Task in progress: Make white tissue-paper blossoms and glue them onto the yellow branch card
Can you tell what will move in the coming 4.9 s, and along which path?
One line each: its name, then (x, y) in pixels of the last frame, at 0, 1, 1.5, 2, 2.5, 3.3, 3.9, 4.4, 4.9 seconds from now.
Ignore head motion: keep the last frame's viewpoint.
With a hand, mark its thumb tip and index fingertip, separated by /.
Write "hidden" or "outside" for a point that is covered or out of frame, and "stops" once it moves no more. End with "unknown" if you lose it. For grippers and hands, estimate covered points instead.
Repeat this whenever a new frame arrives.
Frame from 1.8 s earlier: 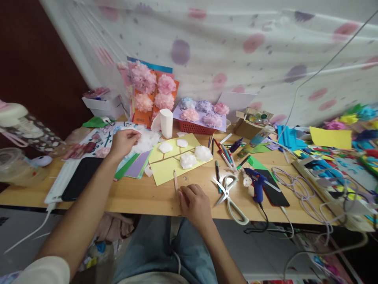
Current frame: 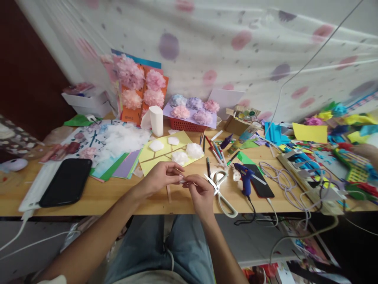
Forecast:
wooden craft stick: (169, 192) (169, 192) (169, 192) (169, 192) (169, 192) (169, 192) (176, 195) (205, 163) (204, 162)
small white fluffy tuft: (181, 179) (189, 177) (187, 181) (186, 182) (187, 184) (177, 167) (184, 156) (182, 160) (180, 160)
left hand: (185, 180)/(183, 173) (192, 180)/(190, 179) (189, 180)/(189, 180) (190, 178)/(187, 181) (187, 185)/(186, 190) (182, 169)/(179, 170) (183, 157)/(183, 160) (180, 162)/(180, 164) (178, 159)/(178, 161)
right hand: (189, 183)/(184, 182) (190, 176)/(191, 173) (190, 180)/(190, 179) (192, 184)/(188, 183) (186, 187)/(189, 186) (186, 182)/(186, 179) (179, 216)/(171, 210) (217, 167)/(209, 168) (211, 167)/(203, 167)

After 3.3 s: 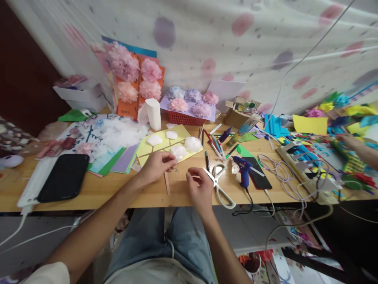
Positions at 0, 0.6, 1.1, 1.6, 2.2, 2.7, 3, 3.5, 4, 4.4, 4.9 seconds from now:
wooden craft stick: (167, 184) (172, 190) (201, 158) (197, 157) (194, 155) (193, 156) (195, 156) (193, 153) (192, 154) (190, 154) (187, 155)
small white fluffy tuft: (176, 160) (183, 150) (181, 154) (179, 154) (181, 154) (181, 154) (181, 154) (180, 153) (177, 154) hidden hidden
left hand: (180, 162)/(177, 164) (182, 151)/(181, 154) (179, 155)/(179, 158) (177, 152)/(177, 155) (179, 153)/(179, 155) (179, 153)/(179, 155) (178, 153)/(179, 155) (178, 152)/(179, 154) (170, 148)/(172, 148) (165, 165)/(165, 163) (168, 180)/(167, 169)
right hand: (185, 175)/(185, 173) (178, 208)/(170, 203) (216, 160)/(208, 161) (210, 160)/(202, 160) (203, 157)/(198, 158) (201, 157)/(196, 158) (203, 159)/(198, 158) (201, 158)/(195, 159) (202, 159)/(196, 159) (201, 160)/(196, 159) (198, 160)/(192, 161)

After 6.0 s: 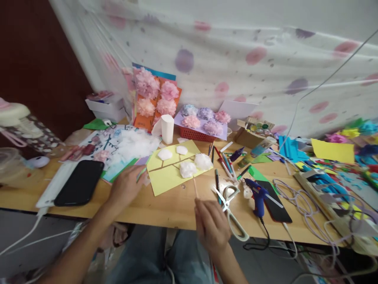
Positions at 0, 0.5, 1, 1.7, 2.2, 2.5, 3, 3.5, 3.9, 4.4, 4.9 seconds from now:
wooden craft stick: (196, 188) (173, 190) (170, 191) (170, 192) (180, 214) stops
small white fluffy tuft: hidden hidden hidden (127, 144) (136, 149) (182, 183) (185, 190) (186, 190) (188, 190) (186, 192) (188, 194)
left hand: (146, 172)/(148, 166) (135, 156)/(132, 153) (129, 156)/(127, 151) (125, 147)/(127, 143) (140, 149)/(138, 149) (183, 183)/(181, 183) (191, 187)/(190, 189) (192, 186)/(190, 192) (191, 188)/(191, 190) (191, 196)/(190, 182) (190, 196)/(190, 182)
right hand: (198, 208)/(193, 198) (179, 212)/(173, 203) (176, 213)/(174, 204) (181, 206)/(177, 203) (184, 204)/(180, 199) (187, 188)/(188, 180) (196, 195)/(187, 192) (195, 196)/(187, 190) (191, 200)/(185, 192) (195, 201)/(187, 196) (189, 195)/(189, 195)

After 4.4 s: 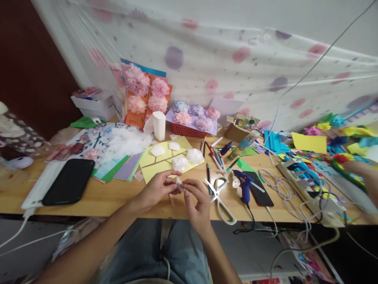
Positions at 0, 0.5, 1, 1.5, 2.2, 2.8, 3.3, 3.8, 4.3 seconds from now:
wooden craft stick: (171, 199) (171, 199) (171, 199) (171, 199) (171, 199) (171, 199) (169, 197) (203, 181) (198, 175)
small white fluffy tuft: (178, 182) (180, 185) (181, 187) (179, 190) (182, 188) (174, 174) (173, 161) (182, 162) (186, 171)
left hand: (183, 185)/(183, 174) (182, 186)/(182, 174) (182, 185)/(181, 184) (180, 187)/(181, 188) (184, 190)/(181, 192) (174, 175)/(172, 178) (173, 163)/(171, 165) (182, 161)/(181, 164) (185, 172)/(185, 174)
right hand: (187, 190)/(179, 186) (181, 185)/(181, 185) (183, 185)/(183, 185) (181, 188)/(183, 188) (182, 186)/(182, 186) (181, 188)/(179, 184) (175, 227)/(167, 215) (209, 181)/(204, 170) (204, 177)/(198, 178)

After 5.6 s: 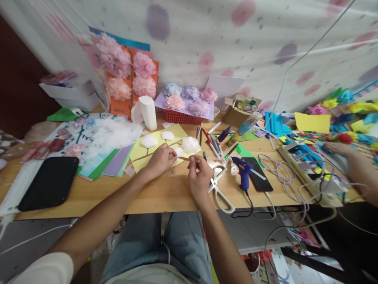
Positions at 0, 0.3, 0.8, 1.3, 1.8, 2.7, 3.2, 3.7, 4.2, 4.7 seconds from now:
wooden craft stick: (185, 159) (184, 160) (183, 159) (148, 181) (149, 180) (149, 175) stops
small white fluffy tuft: hidden hidden hidden hidden hidden (113, 142) (130, 144) (175, 176) (173, 180) (176, 187)
left hand: (176, 157)/(177, 158) (175, 156)/(176, 158) (153, 148)/(151, 150) (88, 144)/(93, 140) (101, 141)/(102, 141) (111, 142)/(111, 143) (132, 147)/(128, 150) (177, 174)/(176, 177) (177, 173)/(176, 180) (181, 184)/(178, 185)
right hand: (193, 159)/(189, 160) (193, 160)/(189, 161) (192, 160)/(188, 162) (163, 197)/(153, 192) (153, 203)/(152, 195) (168, 181)/(162, 179) (167, 175)/(166, 171) (177, 177)/(175, 175) (183, 184)/(174, 181) (183, 187)/(179, 183)

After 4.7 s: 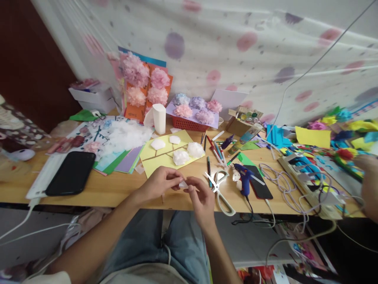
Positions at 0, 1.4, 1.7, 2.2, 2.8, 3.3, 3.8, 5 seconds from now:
wooden craft stick: (164, 197) (164, 197) (164, 197) (164, 197) (164, 197) (164, 197) (163, 186) (193, 162)
small white fluffy tuft: (183, 185) (191, 182) (188, 185) (188, 188) (187, 189) (189, 177) (185, 158) (184, 159)
left hand: (187, 181)/(184, 184) (193, 185)/(192, 182) (191, 185)/(188, 179) (192, 184)/(189, 183) (192, 185)/(190, 182) (192, 181)/(188, 183) (183, 160)/(184, 163) (181, 157)/(182, 161)
right hand: (189, 185)/(185, 181) (191, 184)/(193, 179) (191, 185)/(190, 183) (194, 190)/(188, 188) (188, 188)/(191, 187) (194, 179)/(195, 181) (162, 214)/(162, 194) (202, 168)/(200, 167)

